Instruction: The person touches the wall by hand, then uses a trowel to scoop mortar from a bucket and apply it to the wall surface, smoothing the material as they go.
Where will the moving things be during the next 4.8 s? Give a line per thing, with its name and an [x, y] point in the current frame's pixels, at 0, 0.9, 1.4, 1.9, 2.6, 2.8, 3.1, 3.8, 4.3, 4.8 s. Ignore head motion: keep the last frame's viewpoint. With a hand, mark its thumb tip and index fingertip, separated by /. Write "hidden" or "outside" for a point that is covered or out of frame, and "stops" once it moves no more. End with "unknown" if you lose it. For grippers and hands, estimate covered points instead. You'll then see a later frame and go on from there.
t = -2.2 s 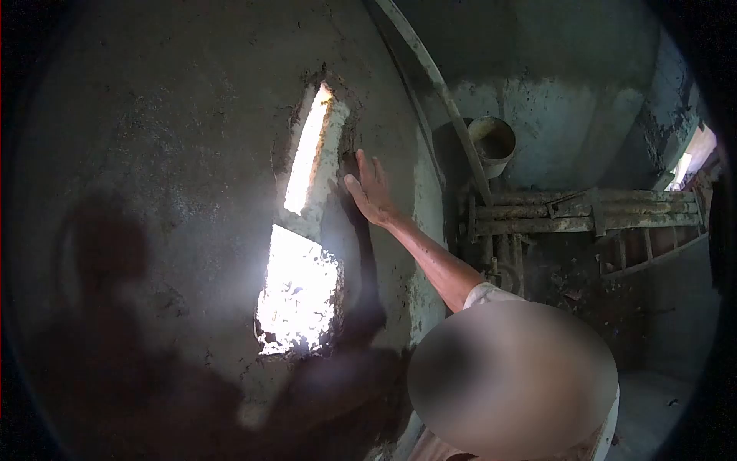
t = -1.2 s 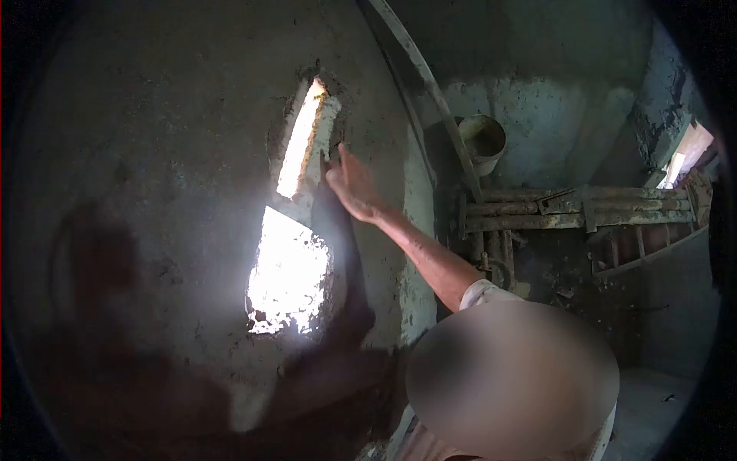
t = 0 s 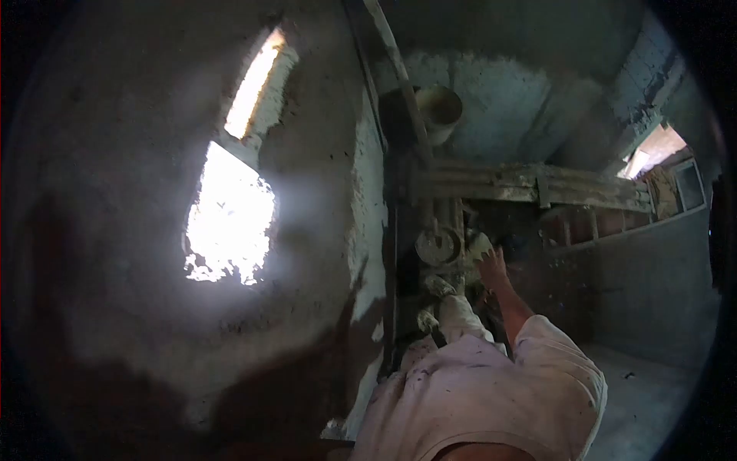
wooden-handled trowel: [438, 235] [438, 235] [438, 235] [438, 235] [445, 246] [455, 244] [462, 264] [457, 251] [452, 247] [438, 268]
right hand: [480, 271]/[477, 255] [482, 277]/[480, 267] [481, 307]/[489, 295] [441, 238]/[442, 222] [451, 242]/[452, 238] [471, 247]/[467, 238] [484, 273]/[484, 261] [469, 247]/[464, 241] [458, 247]/[455, 243] [448, 271]/[446, 267]

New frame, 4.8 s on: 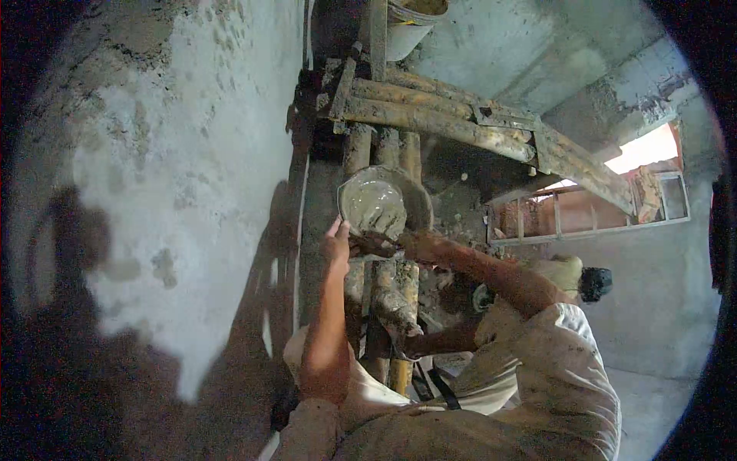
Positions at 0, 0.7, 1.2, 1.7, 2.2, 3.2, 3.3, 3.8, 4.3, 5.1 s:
round mortar pan: [383, 209] [384, 209] [383, 209] [379, 211] [377, 220] [377, 261] [366, 257] [371, 248] [367, 253] [371, 256]
wooden-handled trowel: [383, 244] [412, 200] [422, 235] [404, 217] [428, 233] [413, 233] [385, 223] [398, 262] stops
left hand: [346, 219]/[340, 213] [344, 216]/[337, 214] [341, 218]/[341, 212] [369, 202]/[365, 197] [418, 224]/[419, 223] [315, 242]/[321, 243] [317, 236]/[321, 245] [320, 240]/[317, 245] [305, 242]/[313, 246] [313, 235]/[315, 244]
right hand: [407, 252]/[400, 245] [434, 213]/[429, 205] [446, 236]/[439, 230] [402, 211]/[408, 197] [419, 236]/[426, 222] [437, 216]/[445, 219] [404, 215]/[413, 216] [417, 231]/[426, 222] [418, 233]/[424, 235] [423, 241]/[430, 243]

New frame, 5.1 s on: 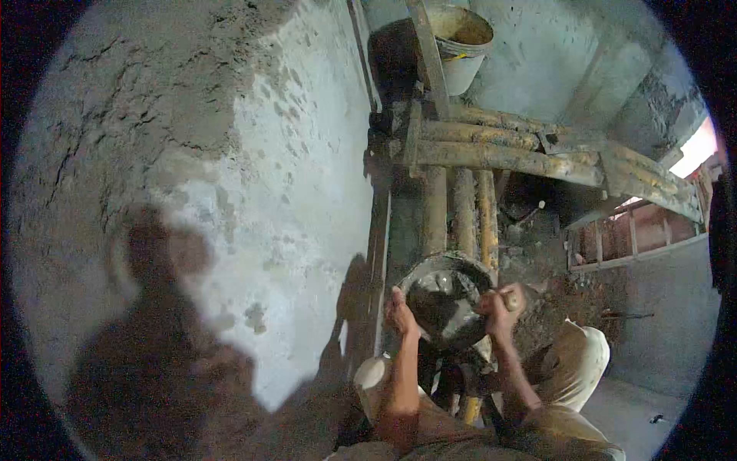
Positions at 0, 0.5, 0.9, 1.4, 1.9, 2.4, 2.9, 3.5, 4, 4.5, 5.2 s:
round mortar pan: [447, 302] [446, 297] [451, 300] [448, 300] [447, 297] [451, 293] [464, 293] [458, 80] [445, 65] [452, 124] [453, 102]
wooden-handled trowel: [472, 311] [471, 263] [495, 306] [467, 304] [466, 279] [482, 289] [539, 254] [518, 10] [472, 19] [480, 78] [475, 80]
small plastic water mug: hidden hidden hidden hidden hidden hidden hidden [452, 46] [452, 46] [452, 46] [448, 29]
left hand: [393, 284]/[395, 289] [394, 286]/[395, 291] [390, 290]/[393, 286] [391, 286]/[392, 293] [394, 285]/[391, 285] [403, 280]/[398, 276] [471, 277]/[453, 290] [456, 61]/[426, 91] [446, 56]/[445, 78] [440, 125]/[426, 133] [412, 104]/[409, 113]
right hand: [495, 288]/[501, 289] [473, 237]/[480, 234] [504, 292]/[515, 285] [481, 280]/[489, 284] [469, 259]/[481, 257] [481, 283]/[496, 272] [657, 410]/[671, 386] unknown

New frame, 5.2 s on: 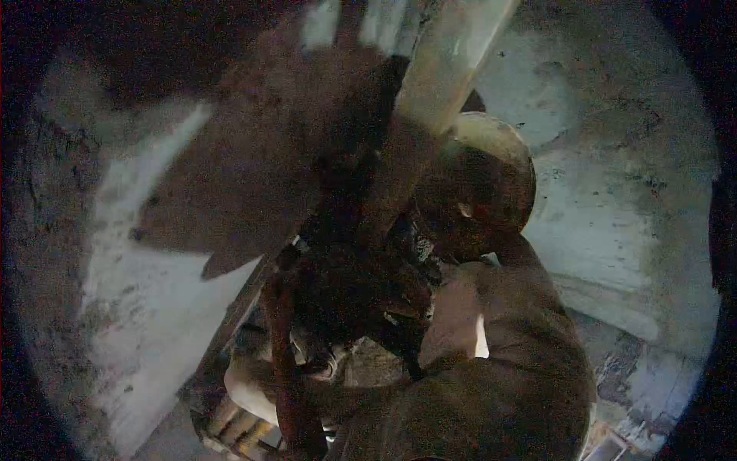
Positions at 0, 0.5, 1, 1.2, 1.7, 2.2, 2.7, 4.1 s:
round mortar pan: [342, 294] [330, 290] [325, 280] [326, 281] [321, 283] [325, 285] [314, 290] [308, 295]
wooden-handled trowel: [394, 311] [394, 311] [394, 311] [382, 288] [381, 288] [377, 302] [359, 297] [328, 309]
small plastic water mug: [437, 205] [426, 220] [397, 251] [408, 237] [436, 230] [440, 178] hidden hidden
left hand: [290, 274]/[285, 275] [299, 276]/[282, 273] [347, 271]/[344, 256] [366, 257]/[371, 243] [354, 272]/[351, 256] [287, 264]/[278, 255] [268, 294]/[254, 282] [254, 287]/[268, 300]
right hand: [454, 193]/[455, 181] [445, 236]/[442, 211] [407, 273]/[409, 250] [409, 259]/[422, 237] [444, 243]/[466, 217] [435, 202]/[431, 195] [358, 296]/[362, 282] [355, 311]/[348, 293]

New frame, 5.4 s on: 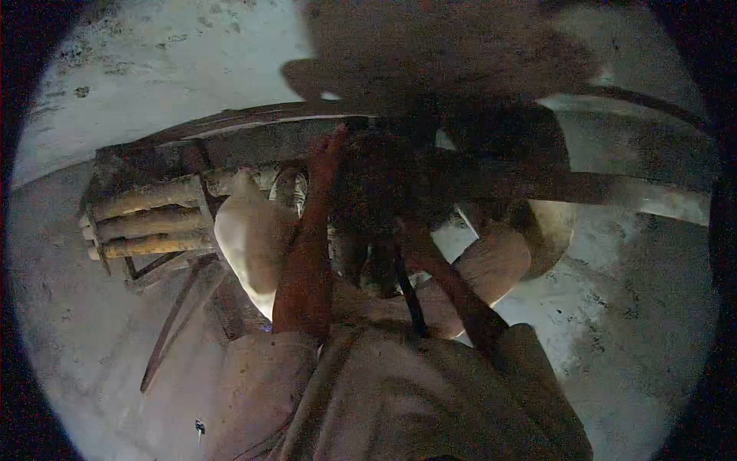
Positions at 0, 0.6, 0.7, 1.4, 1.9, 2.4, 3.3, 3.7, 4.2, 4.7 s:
wooden-handled trowel: [398, 221] [420, 220] [400, 217] [396, 219] [381, 219] [399, 210] [405, 214] [385, 218] [405, 211] [380, 220]
left hand: [342, 127]/[336, 148] [340, 131]/[342, 146] [339, 131]/[337, 149] [338, 130]/[333, 133] [333, 137]/[333, 121] [335, 138]/[331, 126] [330, 145]/[331, 131] [333, 135]/[334, 130] [336, 132]/[339, 134] [330, 129]/[333, 131]
right hand: [404, 237]/[401, 214] [407, 240]/[413, 221] [391, 231]/[396, 214] [395, 236]/[395, 217] [383, 226]/[387, 206] [404, 223]/[398, 210] [401, 234]/[398, 222] [390, 232]/[390, 216] [406, 230]/[399, 217] [396, 222]/[389, 211]

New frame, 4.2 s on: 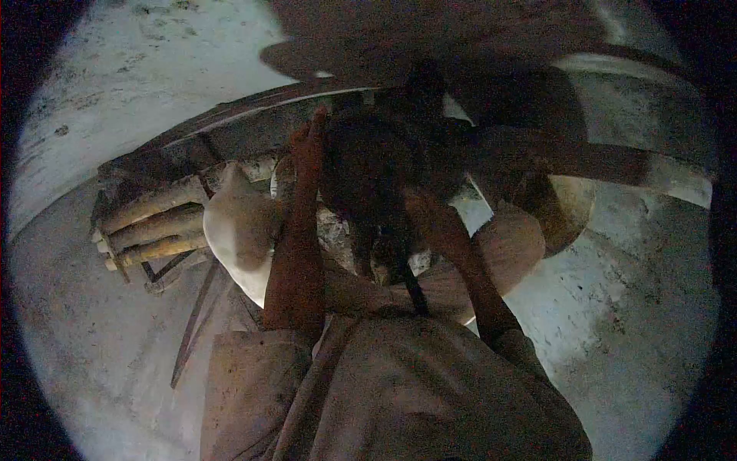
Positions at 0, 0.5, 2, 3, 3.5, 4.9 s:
round mortar pan: [372, 168] [374, 165] [372, 165] [377, 166] [375, 169] [286, 206]
wooden-handled trowel: [405, 194] [382, 204] [383, 203] [389, 210] [395, 206] hidden
left hand: [323, 115]/[328, 116] [319, 112]/[324, 113] [322, 111]/[326, 115] [338, 117]/[327, 122] [324, 115]/[326, 128] [305, 216]/[304, 186]
right hand: [410, 213]/[401, 198] [401, 203]/[393, 191] [382, 219]/[391, 195] [414, 207]/[402, 200] [402, 219]/[405, 207] outside/[589, 430]

